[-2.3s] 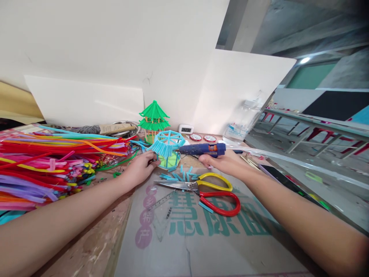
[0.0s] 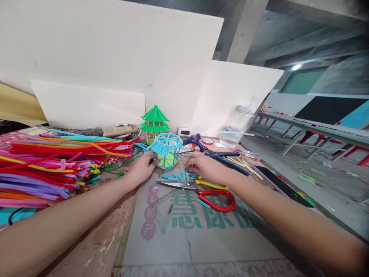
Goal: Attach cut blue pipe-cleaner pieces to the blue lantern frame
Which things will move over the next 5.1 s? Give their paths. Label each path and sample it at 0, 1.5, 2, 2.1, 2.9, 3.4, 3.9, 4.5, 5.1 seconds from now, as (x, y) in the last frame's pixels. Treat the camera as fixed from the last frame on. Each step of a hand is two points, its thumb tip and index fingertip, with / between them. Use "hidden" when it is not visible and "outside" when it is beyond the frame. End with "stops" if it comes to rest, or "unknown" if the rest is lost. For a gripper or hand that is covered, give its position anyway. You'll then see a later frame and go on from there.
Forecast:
right hand: (189, 170)/(186, 172) (172, 153)/(173, 159) (168, 154)/(170, 160) (167, 154)/(170, 160) (167, 154)/(168, 162) (168, 154)/(170, 161) (174, 158)/(178, 151) (171, 159)/(172, 148) (171, 159)/(170, 148)

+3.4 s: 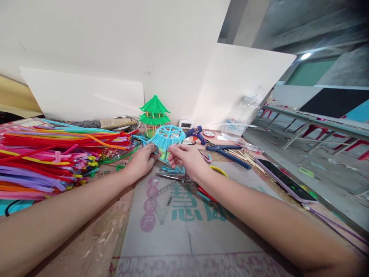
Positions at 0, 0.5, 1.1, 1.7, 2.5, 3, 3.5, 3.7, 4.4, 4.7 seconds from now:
right hand: (168, 145)/(170, 153) (174, 150)/(178, 143) (171, 151)/(172, 140) (172, 151)/(171, 140) (173, 151)/(172, 141) (171, 153)/(173, 139) (172, 150)/(174, 135) (188, 130)/(191, 133) (185, 141)/(179, 134) (190, 140)/(182, 141)

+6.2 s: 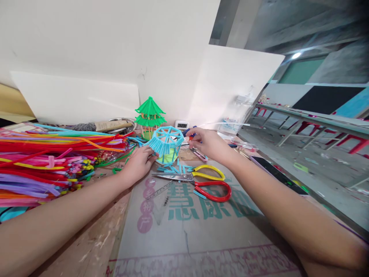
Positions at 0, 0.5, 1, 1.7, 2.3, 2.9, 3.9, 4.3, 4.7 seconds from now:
right hand: (192, 144)/(186, 139) (179, 145)/(181, 150) (214, 125)/(211, 121) (174, 153)/(173, 140) (173, 155)/(172, 145) (171, 158)/(168, 144) (202, 141)/(202, 141) (200, 142)/(201, 139) (191, 140)/(192, 137)

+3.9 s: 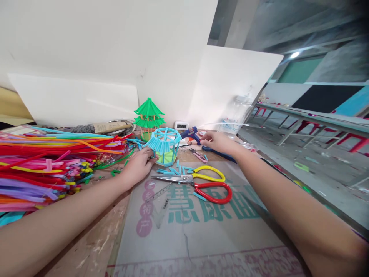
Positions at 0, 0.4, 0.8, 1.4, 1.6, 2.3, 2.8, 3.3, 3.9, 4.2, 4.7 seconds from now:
blue hot glue gun: (191, 133) (191, 133) (188, 132) (186, 133) (191, 142) (193, 148) (193, 148) (192, 148) (192, 149) stops
right hand: (202, 142)/(202, 142) (199, 142)/(201, 140) (191, 140)/(191, 137) (198, 144)/(197, 145) (195, 153)/(194, 156) (191, 159)/(192, 158) (191, 159)/(193, 159) (191, 159)/(191, 157) (190, 160)/(188, 156) (190, 161)/(189, 159) (190, 161)/(188, 160)

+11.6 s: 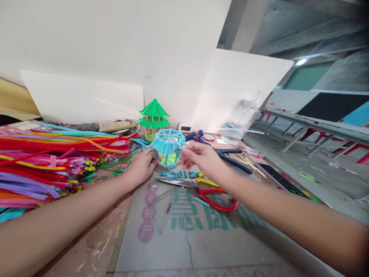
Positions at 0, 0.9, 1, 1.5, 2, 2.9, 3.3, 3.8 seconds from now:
short blue pipe-cleaner piece: (183, 147) (176, 146) (176, 146) (175, 147) (175, 147) (175, 147) hidden hidden
right hand: (180, 149)/(184, 155) (176, 149)/(178, 157) (176, 149)/(177, 157) (174, 150)/(176, 158) (175, 148)/(176, 160) (175, 149)/(177, 160) (182, 143)/(179, 143) (178, 156)/(174, 151)

